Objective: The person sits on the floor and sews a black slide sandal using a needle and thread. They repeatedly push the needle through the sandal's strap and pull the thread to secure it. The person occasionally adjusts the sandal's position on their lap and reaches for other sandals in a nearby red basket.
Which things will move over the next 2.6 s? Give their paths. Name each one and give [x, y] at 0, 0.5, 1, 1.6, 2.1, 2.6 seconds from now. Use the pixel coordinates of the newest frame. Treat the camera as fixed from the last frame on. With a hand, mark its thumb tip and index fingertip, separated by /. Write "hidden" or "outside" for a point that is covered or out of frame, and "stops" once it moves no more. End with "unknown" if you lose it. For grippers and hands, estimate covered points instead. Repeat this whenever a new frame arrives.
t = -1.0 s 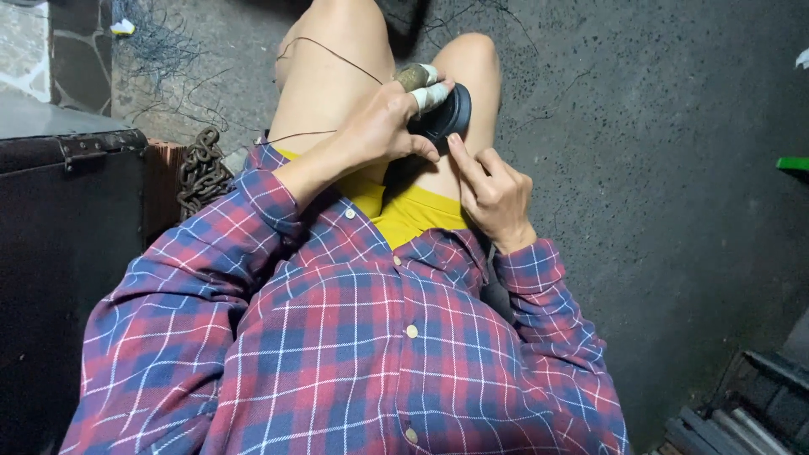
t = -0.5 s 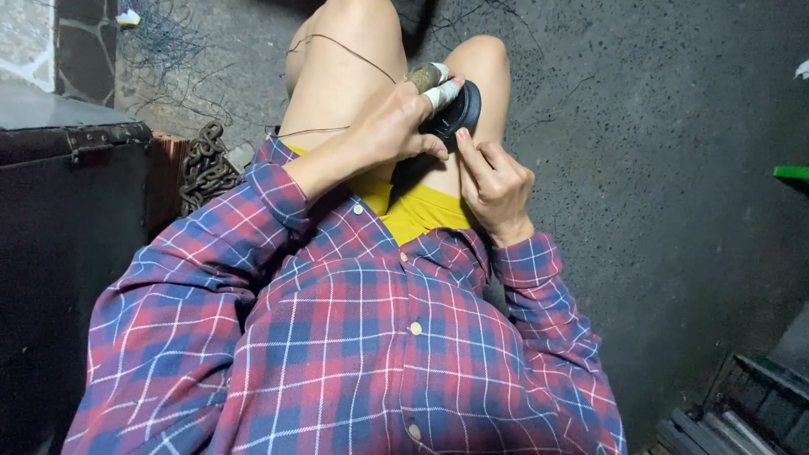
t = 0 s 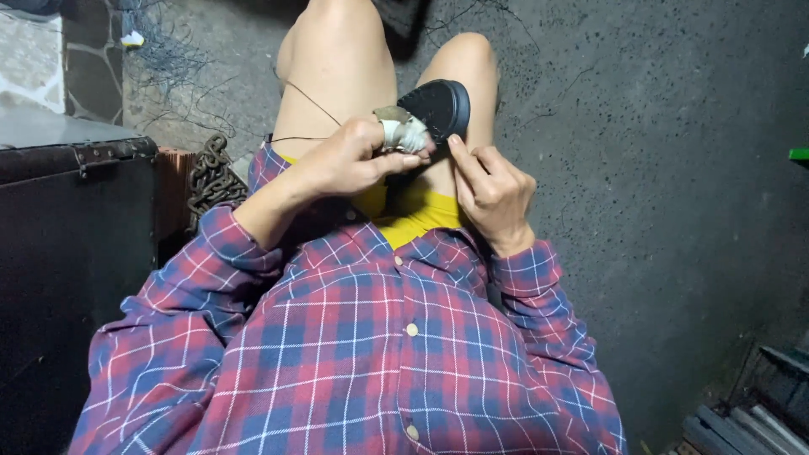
black shoe: [436, 111] [441, 111] [452, 120] [440, 115] [439, 117] [444, 125]
wooden-handled sewing awl: hidden hidden [493, 181] [494, 189] [473, 177] [627, 218]
dark brown thread: [316, 105] [326, 101] [335, 103] [342, 104] [345, 105] [336, 107]
left hand: [413, 159]/[420, 155] [429, 146]/[425, 127] [439, 131]/[444, 101] [436, 162]/[429, 153] [430, 145]/[428, 149] [427, 137]/[425, 138]
right hand: [459, 156]/[449, 144] [463, 161]/[450, 141] [525, 216]/[508, 185] [462, 174]/[467, 168] [463, 182]/[467, 175] [656, 191]/[644, 179]

